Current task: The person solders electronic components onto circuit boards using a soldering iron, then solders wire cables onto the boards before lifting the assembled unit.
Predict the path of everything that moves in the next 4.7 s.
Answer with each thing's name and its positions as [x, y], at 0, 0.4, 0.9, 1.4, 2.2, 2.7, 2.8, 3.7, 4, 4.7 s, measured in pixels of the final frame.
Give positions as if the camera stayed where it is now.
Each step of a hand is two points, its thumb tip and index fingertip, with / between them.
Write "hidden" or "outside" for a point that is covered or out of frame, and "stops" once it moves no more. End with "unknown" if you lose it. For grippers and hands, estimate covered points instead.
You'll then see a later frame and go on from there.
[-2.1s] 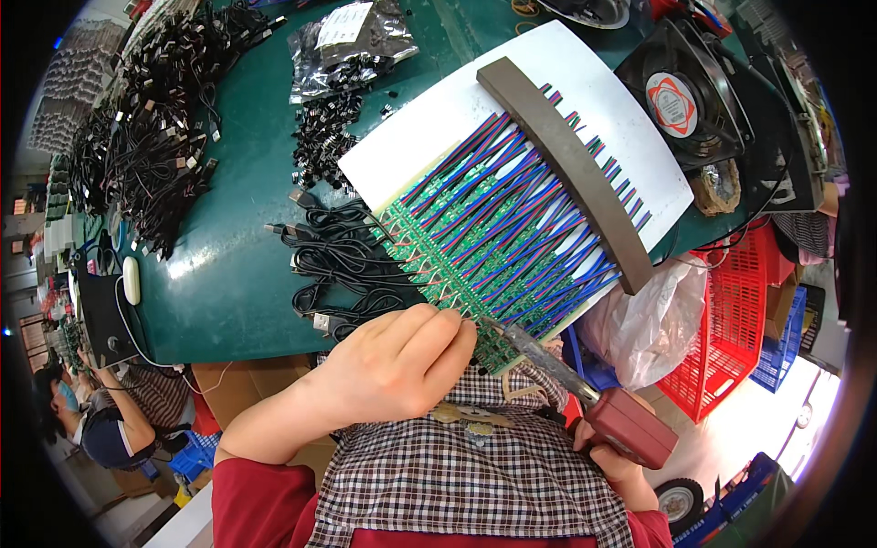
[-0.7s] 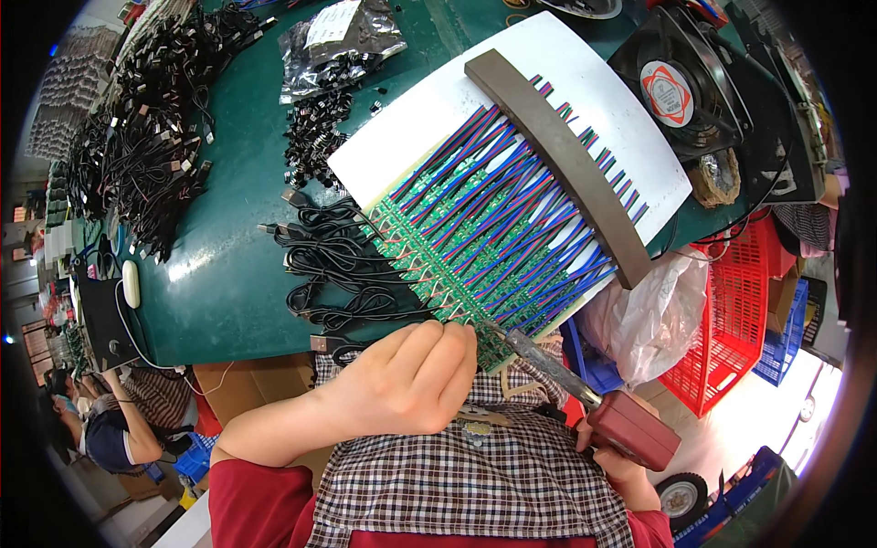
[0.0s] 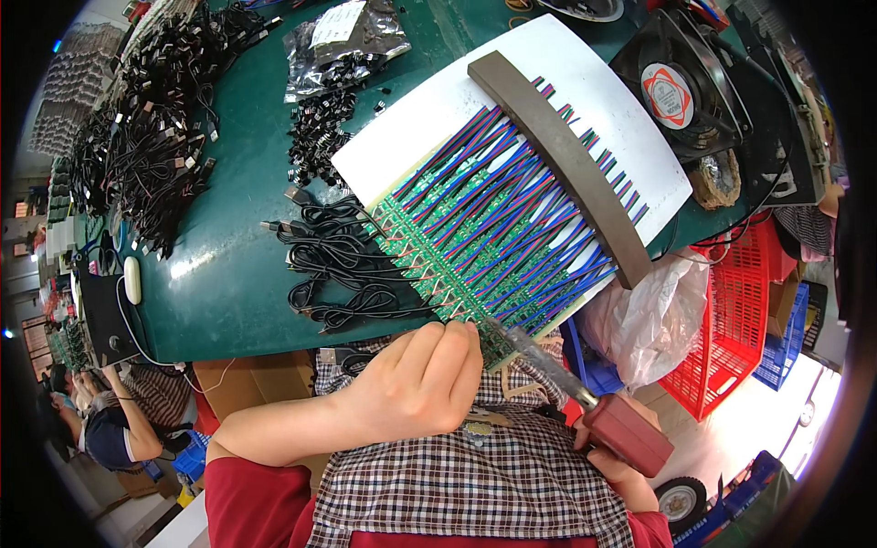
red soldering gun: [611, 421] [649, 390] [650, 371] [650, 381] [629, 412] [618, 418] [618, 418] [618, 422] [611, 424] [644, 407]
black USB cable: [356, 362] [401, 350] [429, 366] [429, 366] hidden hidden hidden hidden hidden hidden
black USB cable: hidden hidden hidden [118, 176] [269, 270] [412, 333] [411, 334] [413, 336] [414, 336] [408, 345]
left hand: [452, 343]/[456, 327] [465, 359]/[467, 338] [164, 195]/[158, 171] [105, 167]/[101, 155] [450, 361]/[467, 333] [450, 351]/[469, 333] [451, 351]/[468, 332] [452, 362]/[472, 336] [454, 361]/[471, 336] [467, 363]/[481, 340]
right hand: [571, 452]/[594, 407] [610, 421]/[614, 388] [615, 400]/[615, 367] [624, 419]/[624, 382] [602, 457]/[596, 407] [582, 458]/[597, 401] [581, 460]/[596, 402] [583, 460]/[603, 405] [579, 460]/[597, 407] [593, 447]/[606, 401]

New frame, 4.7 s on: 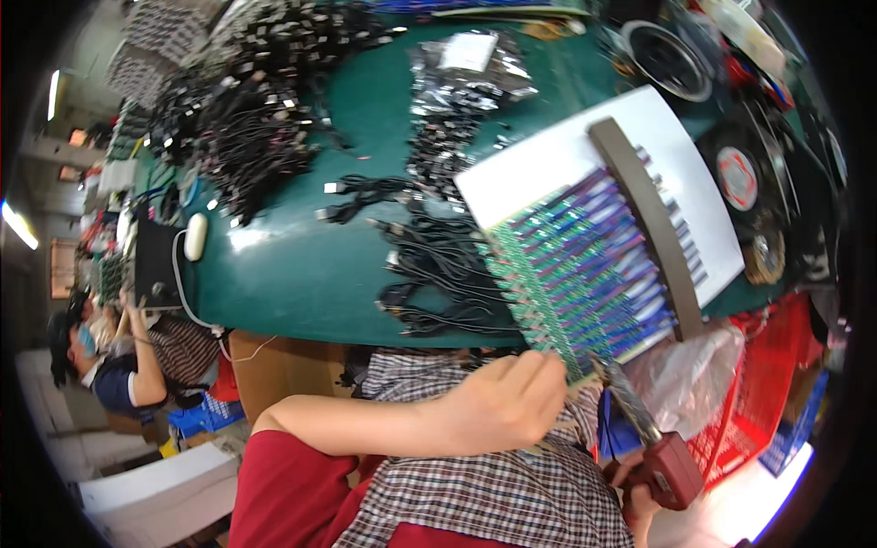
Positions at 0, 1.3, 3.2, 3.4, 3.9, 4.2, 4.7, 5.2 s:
red soldering gun: [665, 456] [658, 455] [637, 469] [634, 468] [637, 470] stops
black USB cable: [351, 208] hidden [499, 351] [498, 351] [499, 351] [497, 350] hidden hidden
left hand: [533, 384]/[553, 365] [514, 374]/[541, 355] [525, 382]/[549, 366] [525, 380]/[548, 366] [527, 380]/[547, 366] [527, 379]/[548, 366] [535, 382]/[550, 366] [540, 376]/[549, 372]
right hand: [612, 486]/[633, 446] [624, 490]/[628, 451] [600, 494]/[628, 448] [596, 493]/[624, 450] [596, 500]/[624, 455] stops

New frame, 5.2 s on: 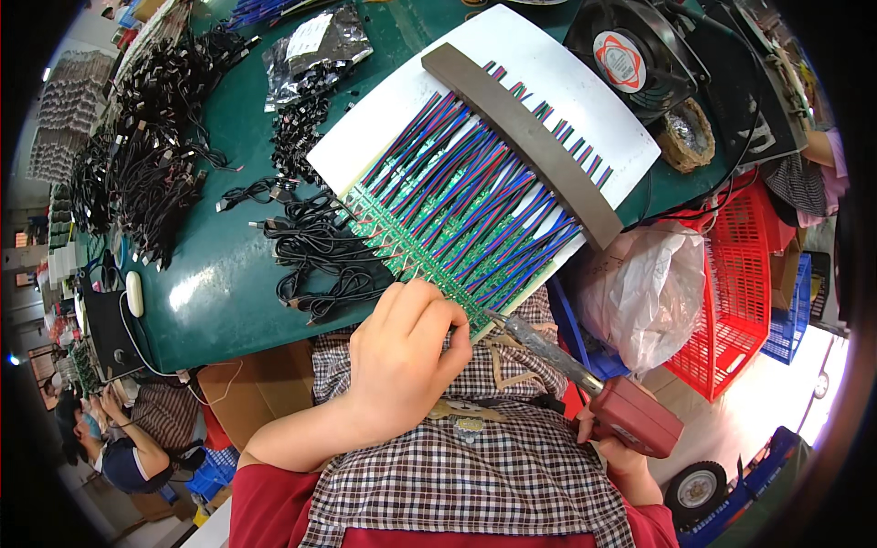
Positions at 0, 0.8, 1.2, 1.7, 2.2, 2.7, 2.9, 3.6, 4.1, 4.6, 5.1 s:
red soldering gun: [619, 406] [629, 403] [652, 375] [646, 374] [638, 381] [621, 406] [618, 407] [610, 412] [626, 407] [623, 411] [614, 414]
black USB cable: [251, 192] [251, 192] [251, 192] [286, 191] [323, 311] [441, 346] [447, 352] hidden hidden hidden hidden
left hand: [453, 330]/[455, 323] [453, 330]/[455, 326] [462, 324]/[457, 319] [282, 184]/[278, 175] [361, 297]/[357, 289] [453, 333]/[452, 328] [455, 334]/[454, 329] [452, 339]/[451, 339] [448, 337]/[452, 334] [446, 346]/[463, 327] [447, 354]/[473, 333]
right hand: [584, 450]/[600, 384] [586, 441]/[593, 399] [622, 410]/[619, 377] [622, 409]/[623, 373] [610, 433]/[605, 381] [588, 449]/[590, 400] [581, 448]/[599, 390] [575, 449]/[595, 399] [585, 449]/[607, 390] [590, 455]/[594, 401] [580, 452]/[596, 395]

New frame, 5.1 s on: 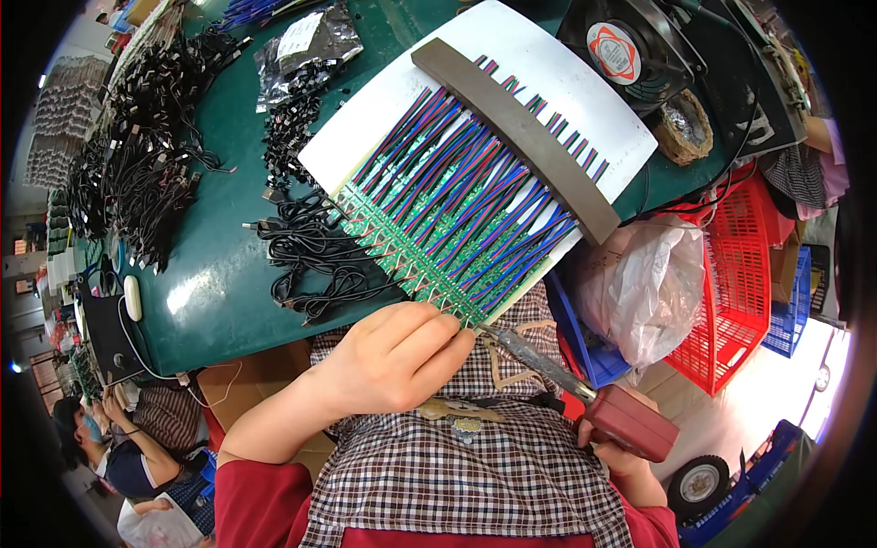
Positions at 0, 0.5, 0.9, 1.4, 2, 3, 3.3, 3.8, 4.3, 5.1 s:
red soldering gun: [614, 411] [627, 408] [644, 397] [645, 403] [651, 431] [659, 129] [660, 112] [696, 136] [400, 173] [406, 158]
green circuit board panel with colored wires: [452, 211] [452, 211] [452, 211] [452, 211] [452, 211] [442, 235] [450, 231] [425, 260] [400, 275] [389, 271]
left hand: [442, 353]/[468, 332] [443, 351]/[467, 332] [445, 364]/[451, 317] [424, 333]/[418, 256] [393, 347]/[396, 293] [363, 253]/[363, 251] [367, 249]/[377, 226] [353, 295]/[343, 276] [370, 296]/[370, 265] [387, 327]/[389, 290]
right hand: [579, 450]/[595, 392] [599, 442]/[601, 402] [609, 441]/[602, 400] [606, 449]/[611, 386] [599, 472]/[617, 405] [671, 156]/[624, 117] [671, 127]/[616, 112] [720, 164]/[665, 110] [413, 185]/[374, 176] [428, 167]/[376, 165]

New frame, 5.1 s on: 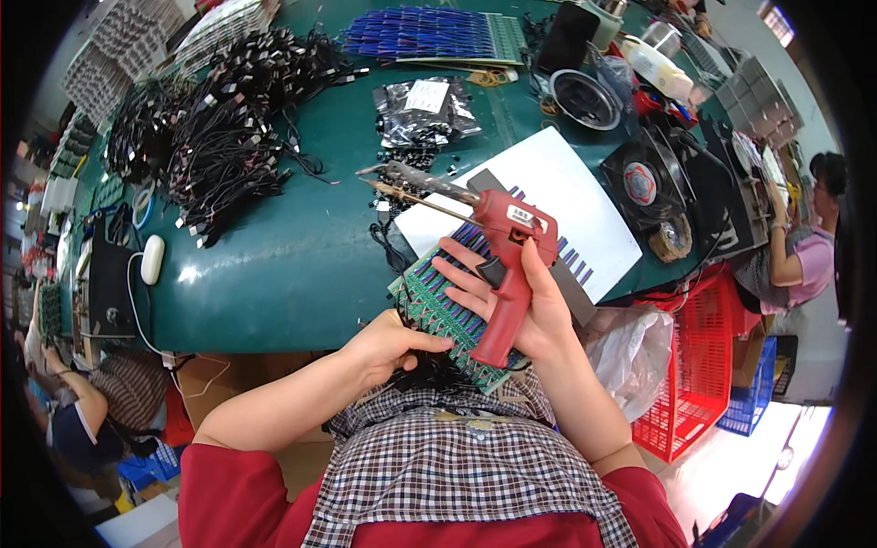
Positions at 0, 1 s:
red soldering gun: [511, 226] [541, 221]
green circuit board panel with colored wires: [459, 304] [430, 322]
left hand: [452, 346]/[450, 319] [409, 366]/[394, 324]
right hand: [535, 237]/[477, 224] [578, 230]/[505, 221]

